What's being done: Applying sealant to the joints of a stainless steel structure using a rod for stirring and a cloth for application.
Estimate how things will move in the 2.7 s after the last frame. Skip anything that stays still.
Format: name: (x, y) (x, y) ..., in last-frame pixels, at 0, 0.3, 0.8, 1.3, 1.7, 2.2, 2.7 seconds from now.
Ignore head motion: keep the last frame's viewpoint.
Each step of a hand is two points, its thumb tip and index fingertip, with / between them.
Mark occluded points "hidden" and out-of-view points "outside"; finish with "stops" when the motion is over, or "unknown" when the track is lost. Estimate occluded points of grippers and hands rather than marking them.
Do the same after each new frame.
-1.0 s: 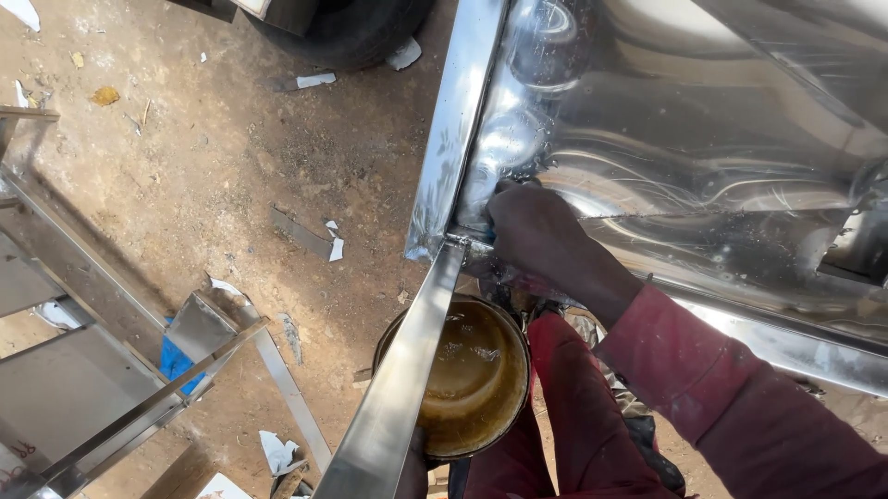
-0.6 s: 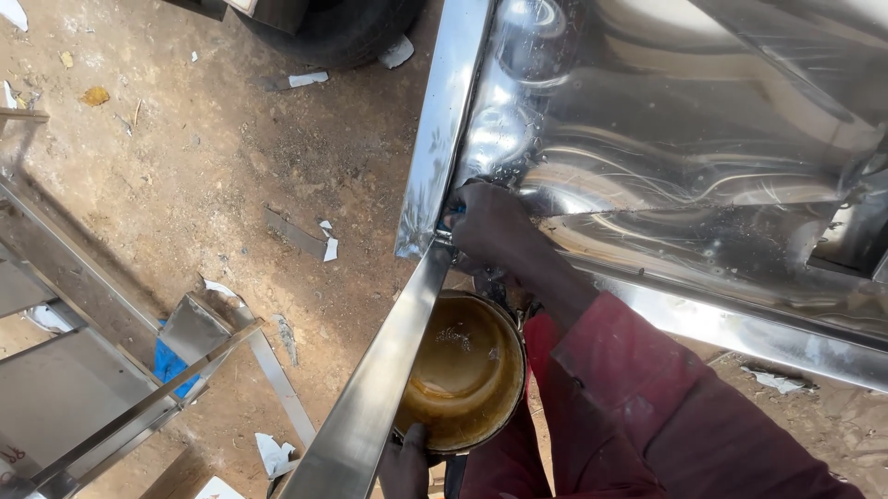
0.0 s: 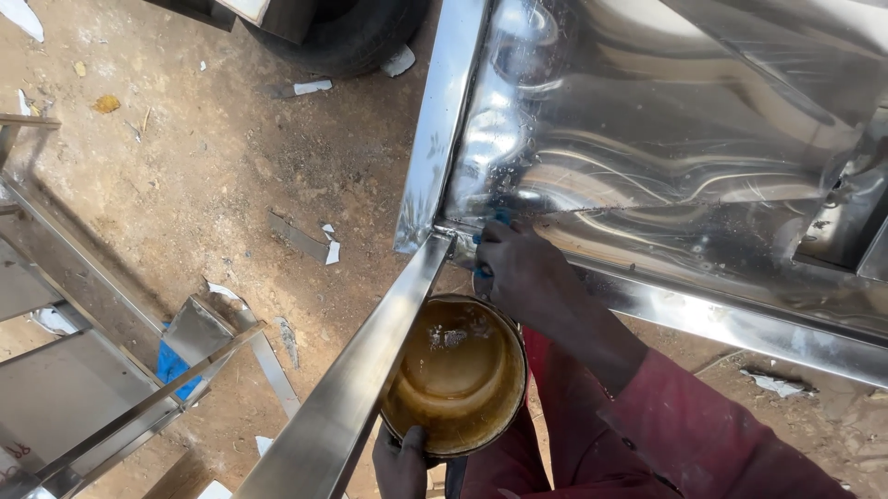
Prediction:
round metal can of amber sealant: (450, 377) (449, 373) (454, 381) (450, 377) (445, 371) (537, 392) (738, 471)
small blue cloth: (491, 243) (460, 238) (443, 204) (507, 149) (522, 203) hidden hidden
left hand: (418, 431)/(412, 407) (419, 434)/(413, 412) (423, 435)/(420, 413) (425, 437)/(418, 413) (417, 427)/(410, 410) (484, 423)/(479, 386) (682, 457)/(669, 390)
right hand: (485, 267)/(477, 264) (479, 255)/(465, 246) (450, 209)/(449, 201) (459, 164)/(463, 154) (477, 223)/(469, 230) (534, 366)/(533, 360) (629, 408)/(619, 392)

